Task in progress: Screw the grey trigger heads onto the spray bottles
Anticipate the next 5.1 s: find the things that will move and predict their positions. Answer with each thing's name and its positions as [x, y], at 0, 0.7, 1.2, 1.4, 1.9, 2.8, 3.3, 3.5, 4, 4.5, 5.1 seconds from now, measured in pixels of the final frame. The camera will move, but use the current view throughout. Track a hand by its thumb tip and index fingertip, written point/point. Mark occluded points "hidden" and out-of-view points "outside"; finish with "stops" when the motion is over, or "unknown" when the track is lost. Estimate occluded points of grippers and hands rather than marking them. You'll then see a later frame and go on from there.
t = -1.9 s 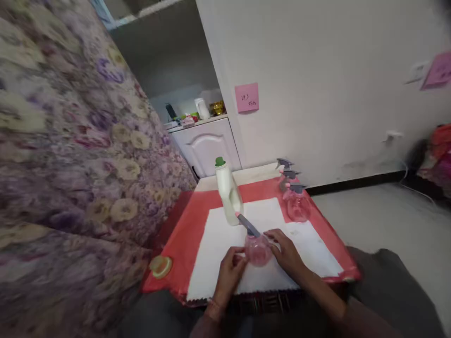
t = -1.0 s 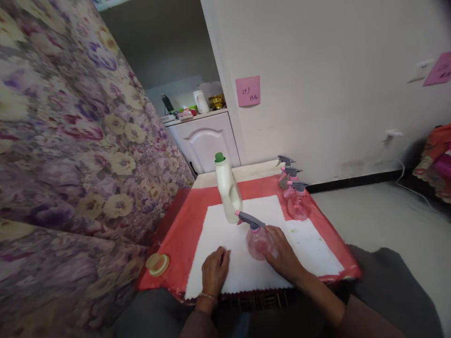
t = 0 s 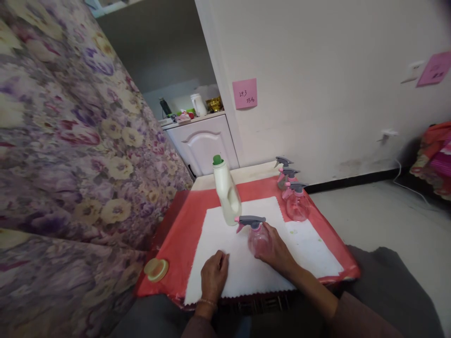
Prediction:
pink spray bottle with grey trigger head: [259, 238] [259, 237] [281, 227] [300, 225] [306, 225] stops
right hand: [260, 255]/[263, 222] [260, 253]/[263, 222] [280, 245]/[284, 215] [299, 241]/[304, 214] [305, 238]/[309, 214] [305, 238]/[311, 211] [305, 237]/[309, 212] [304, 237]/[311, 211] [303, 237]/[309, 212] stops

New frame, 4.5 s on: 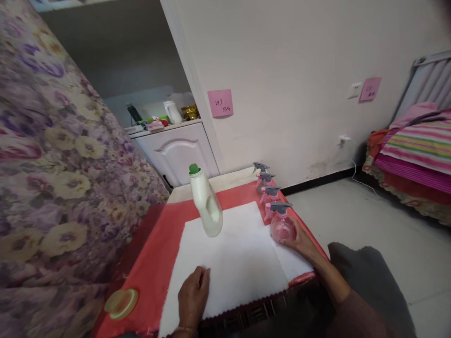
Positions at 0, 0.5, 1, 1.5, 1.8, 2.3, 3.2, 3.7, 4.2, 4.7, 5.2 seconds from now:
left hand: [208, 271]/[205, 281] [208, 272]/[206, 281] [208, 271]/[206, 280] [208, 271]/[206, 281] [208, 271]/[206, 280] [207, 277]/[208, 280] [190, 283]/[192, 278] [189, 283]/[191, 278] [187, 285]/[190, 280] stops
right hand: [281, 240]/[285, 216] [281, 240]/[286, 217] [281, 240]/[286, 217] [298, 248]/[298, 232] [294, 267]/[284, 258] [298, 275]/[290, 269] [262, 298]/[249, 292] [251, 321]/[255, 330] [257, 299]/[263, 324] [256, 303]/[259, 325] [261, 291]/[257, 322]

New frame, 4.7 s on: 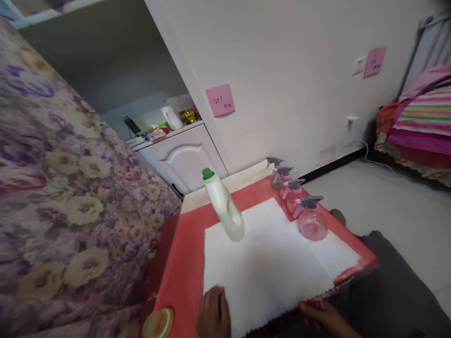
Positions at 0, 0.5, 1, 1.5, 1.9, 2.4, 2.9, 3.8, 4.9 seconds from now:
left hand: [222, 297]/[224, 291] [224, 296]/[225, 290] [225, 294]/[226, 288] [224, 294]/[225, 288] [225, 294]/[225, 289] [224, 294]/[226, 289] [225, 296]/[227, 290] [285, 314]/[289, 306] [289, 308]/[295, 301]
right hand: [301, 304]/[307, 326] [305, 291]/[306, 324] [305, 295]/[307, 323] [309, 304]/[310, 320] [309, 303]/[309, 318] [305, 305]/[305, 320] stops

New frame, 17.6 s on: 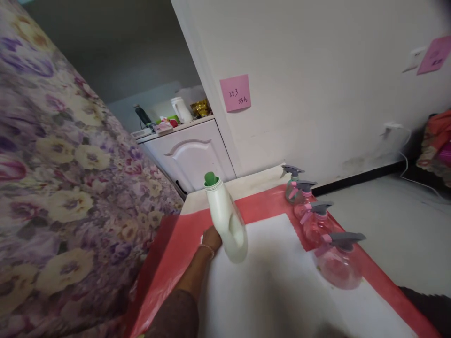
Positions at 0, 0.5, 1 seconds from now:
left hand: [226, 232]/[223, 227] [227, 232]/[223, 228] [210, 262]/[210, 246]

